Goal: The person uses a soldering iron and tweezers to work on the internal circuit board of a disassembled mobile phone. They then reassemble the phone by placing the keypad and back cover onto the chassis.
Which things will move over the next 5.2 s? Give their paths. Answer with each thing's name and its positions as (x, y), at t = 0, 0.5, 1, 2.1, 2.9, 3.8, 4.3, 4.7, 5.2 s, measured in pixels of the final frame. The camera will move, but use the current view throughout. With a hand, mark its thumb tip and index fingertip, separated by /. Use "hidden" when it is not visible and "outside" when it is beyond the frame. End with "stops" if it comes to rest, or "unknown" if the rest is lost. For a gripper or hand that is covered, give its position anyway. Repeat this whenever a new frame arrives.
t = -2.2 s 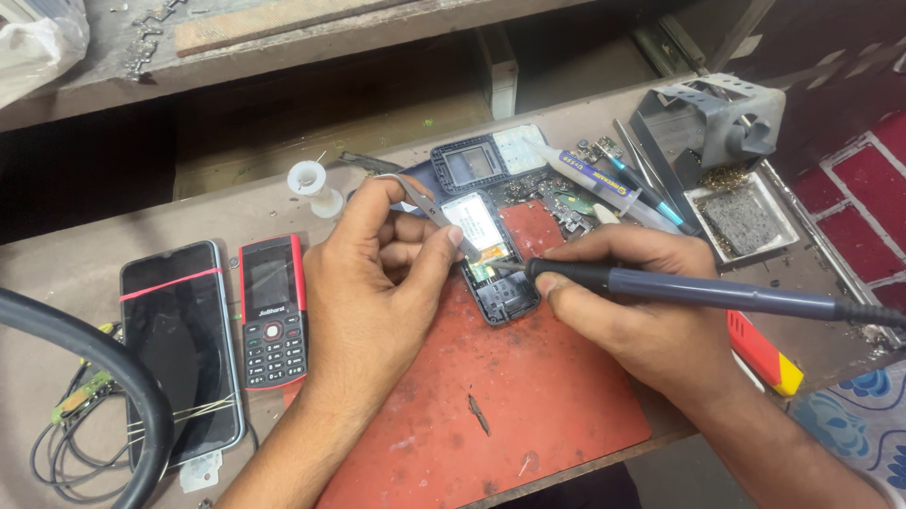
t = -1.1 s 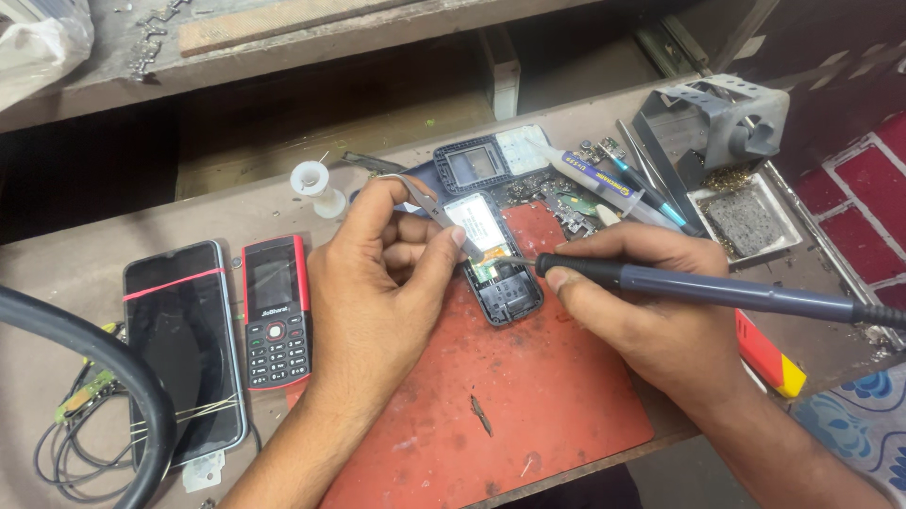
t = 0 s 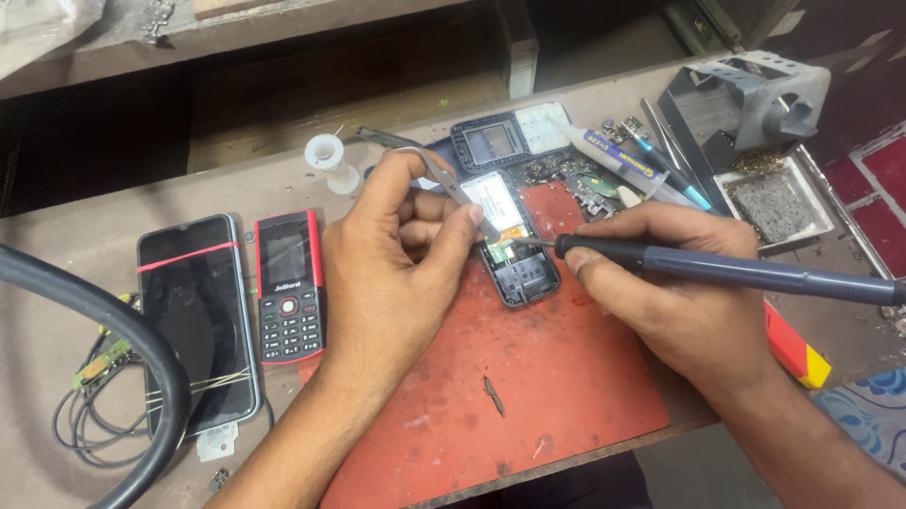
curved metal tweezers: (453, 187) (454, 186) (455, 186) (475, 182) (469, 183) stops
left hand: (469, 212)/(451, 184) (470, 211)/(452, 180) (472, 214)/(454, 182) (490, 206)/(478, 181) (484, 208)/(466, 180) stops

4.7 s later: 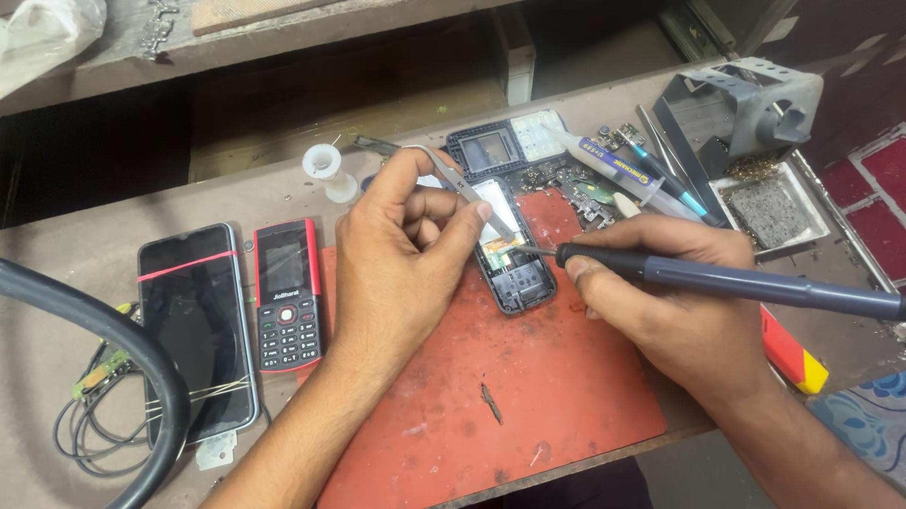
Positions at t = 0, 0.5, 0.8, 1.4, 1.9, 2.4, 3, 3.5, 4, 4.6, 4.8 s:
blue-grey soldering iron: (713, 280) (709, 279) (709, 280) (707, 280) (701, 284) (705, 280) (696, 280) (700, 279) (689, 277) stops
right hand: (582, 264)/(575, 246) (578, 266)/(575, 246) (578, 268)/(575, 248) (573, 270)/(570, 250) (570, 283)/(567, 260) (569, 282)/(569, 261) (566, 279)/(566, 259) (569, 279)/(565, 257) (562, 276)/(561, 251) stops

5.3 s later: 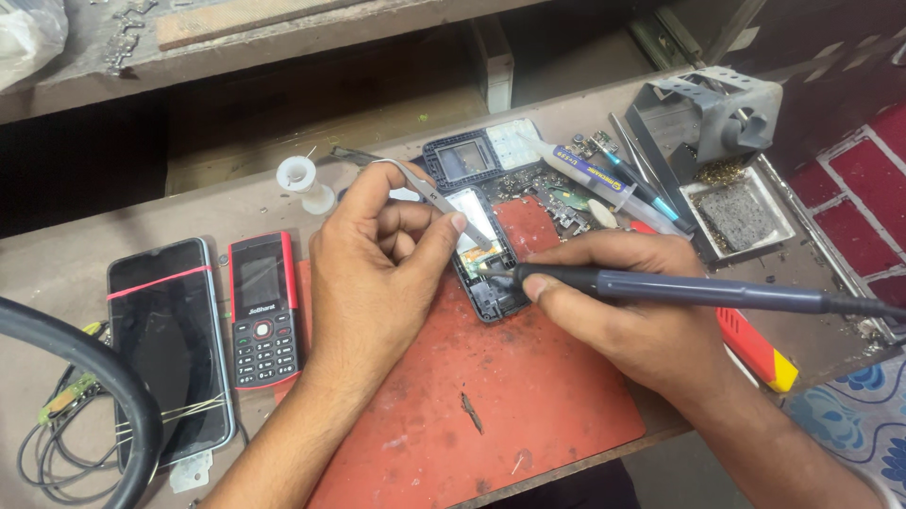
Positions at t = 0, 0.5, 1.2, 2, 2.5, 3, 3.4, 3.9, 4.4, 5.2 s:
blue-grey soldering iron: (661, 288) (668, 285) (667, 284) (662, 285) (674, 283) (716, 273) (761, 215) outside outside outside
curved metal tweezers: (435, 197) (435, 197) (437, 197) (434, 198) (436, 198) (434, 198) (435, 177) (537, 171) (692, 123) (758, 84)
left hand: (455, 219)/(437, 195) (455, 219)/(437, 196) (455, 219)/(437, 196) (454, 220)/(436, 196) (454, 221)/(436, 197) (454, 221)/(437, 201) (460, 209)/(447, 156) (536, 205)/(554, 192) (686, 157)/(686, 139) (739, 100)/(769, 73)
right hand: (539, 288)/(538, 265) (541, 286)/(537, 267) (543, 284)/(539, 263) (541, 285)/(538, 266) (544, 286)/(540, 269) (579, 270)/(564, 258) (691, 187)/(658, 202) (901, 206)/(873, 182) outside outside

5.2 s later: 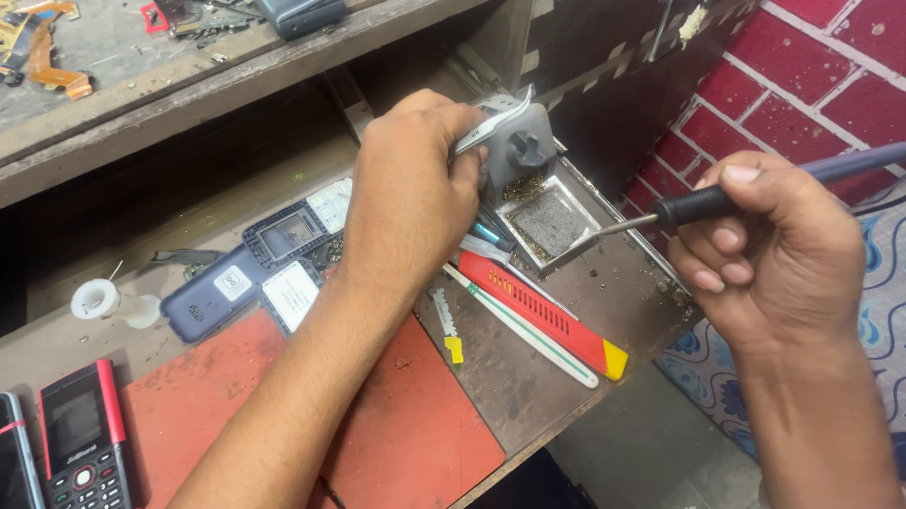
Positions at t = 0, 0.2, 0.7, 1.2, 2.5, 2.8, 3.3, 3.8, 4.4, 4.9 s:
blue-grey soldering iron: (786, 182) (780, 184) (723, 182) (710, 170) (654, 203) (654, 201) (643, 217) (644, 221) (641, 125) (602, 169)
left hand: (475, 145)/(492, 116) (471, 147)/(484, 121) (468, 150)/(485, 126) (462, 147)/(479, 121) (470, 147)/(476, 127) (471, 149)/(477, 125) (470, 146)/(478, 123) (469, 147)/(477, 122) (463, 147)/(469, 129) (459, 156)/(468, 120)
right hand: (737, 176)/(721, 193) (741, 178)/(719, 193) (677, 173)/(675, 177) (652, 164)/(653, 173) (572, 187)/(565, 180) (575, 186)/(566, 188) (571, 191)/(567, 186) (567, 191)/(565, 184) (551, 131)/(562, 129) (523, 180)/(554, 133)

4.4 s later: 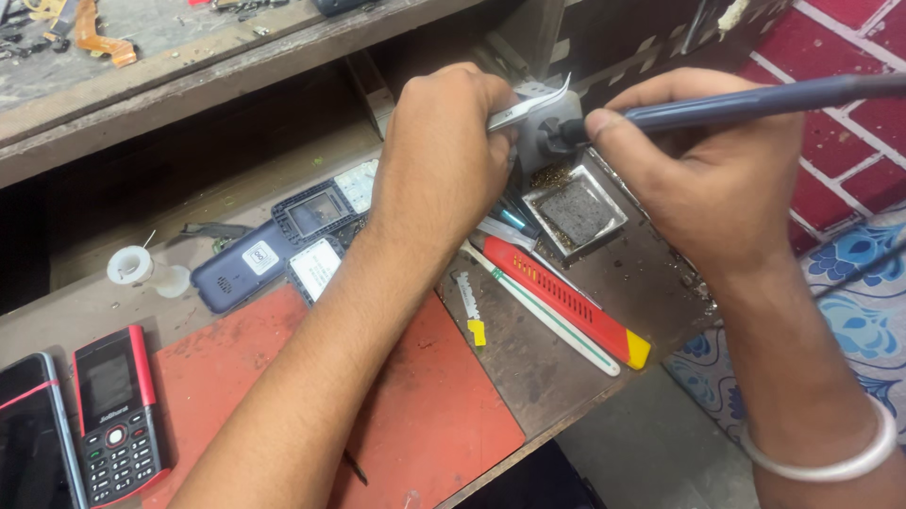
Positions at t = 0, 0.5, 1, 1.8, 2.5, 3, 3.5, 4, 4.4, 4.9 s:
blue-grey soldering iron: (701, 110) (654, 155) (598, 167) stops
curved metal tweezers: (518, 110) (514, 115) (457, 206) (399, 255) stops
phone chassis with circuit board and screen: (320, 273) (320, 273) (333, 293) (354, 325) (343, 301) (364, 311) (364, 315) (370, 320) (374, 317) (377, 317)
left hand: (507, 129)/(514, 111) (505, 137)/(516, 101) (450, 229)/(457, 211) (274, 342)/(361, 285) (347, 340)/(287, 280) (342, 415)/(327, 305) (322, 408)/(335, 344) (316, 326)/(321, 282) (332, 277)/(332, 234) (340, 283)/(346, 235)
right hand: (603, 114)/(614, 113) (569, 164)/(604, 117) (471, 278)/(453, 215) (439, 288)/(466, 258) (406, 306)/(397, 248) (394, 291)/(391, 243) (397, 294)/(391, 249) (403, 297)/(391, 245) (395, 300)/(384, 246) (391, 306)/(384, 254)

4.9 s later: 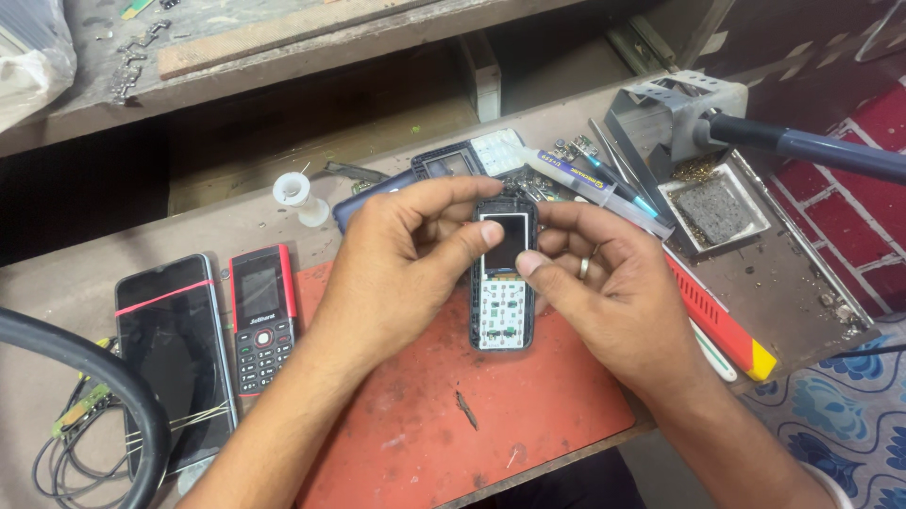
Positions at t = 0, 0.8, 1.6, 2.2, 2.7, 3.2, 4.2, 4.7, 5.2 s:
phone chassis with circuit board and screen: (504, 273) (501, 284) (426, 265) (430, 274) (435, 276) (436, 276) (445, 278) stops
phone front cover with white keypad: (470, 158) (470, 158) (470, 158) (470, 158) (458, 169) (437, 119) (541, 180) (531, 201) (576, 234)
left hand: (494, 231)/(503, 188) (497, 244)/(506, 216) (387, 266)/(388, 240) (384, 273)/(395, 241) (421, 312)/(400, 243) (419, 312)/(404, 245) (428, 314)/(411, 243) stops
right hand: (529, 263)/(524, 214) (525, 271)/(524, 219) (613, 216)/(617, 171) (531, 179)/(520, 152) (482, 195)/(426, 131) (444, 158)/(392, 72) (566, 124)/(509, 123) (576, 169)/(513, 174) (554, 194)/(546, 200)

